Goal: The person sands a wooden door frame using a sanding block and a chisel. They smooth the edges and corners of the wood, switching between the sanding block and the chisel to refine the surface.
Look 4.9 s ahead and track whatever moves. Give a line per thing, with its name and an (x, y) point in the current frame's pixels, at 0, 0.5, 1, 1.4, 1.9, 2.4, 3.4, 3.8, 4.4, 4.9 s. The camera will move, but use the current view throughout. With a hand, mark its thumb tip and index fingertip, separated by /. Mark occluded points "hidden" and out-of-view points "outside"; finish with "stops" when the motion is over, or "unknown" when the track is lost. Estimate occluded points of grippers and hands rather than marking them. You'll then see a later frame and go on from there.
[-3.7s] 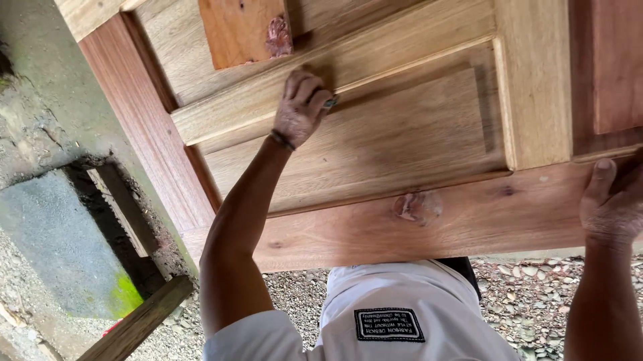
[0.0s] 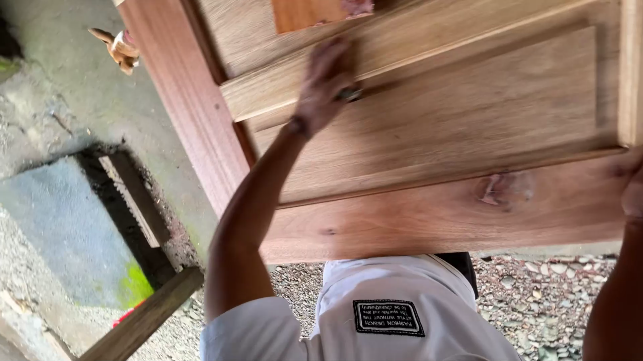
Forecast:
small dark sanding block: (348, 94) (373, 87) (380, 87) (377, 119) (291, 116) (338, 97) (331, 92) (265, 119) (252, 121) (241, 125)
left hand: (359, 81)/(354, 82) (378, 76)/(377, 77) (385, 78)/(382, 73) (378, 87)/(381, 88) (207, 152)/(188, 154) (207, 149)/(184, 154) (205, 149)/(184, 152) stops

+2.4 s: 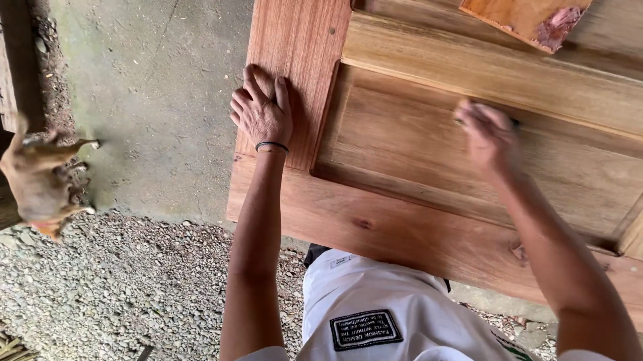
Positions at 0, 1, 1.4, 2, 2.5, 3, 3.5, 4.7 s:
small dark sanding block: (487, 120) (486, 113) (390, 94) (365, 84) (344, 80) (466, 116) (629, 158) (368, 93)
left hand: (281, 80)/(246, 68) (282, 78)/(250, 66) (278, 76)/(245, 68) (276, 78)/(244, 67) (276, 78)/(244, 67) (282, 78)/(250, 67) (316, 75)/(293, 61) (281, 84)/(256, 69)
right hand: (466, 125)/(460, 112) (463, 116)/(459, 103) (358, 83)/(352, 80) (361, 86)/(352, 79) (343, 81)/(333, 76) (466, 121)/(455, 110) (628, 171)/(625, 154) (350, 95)/(349, 87)

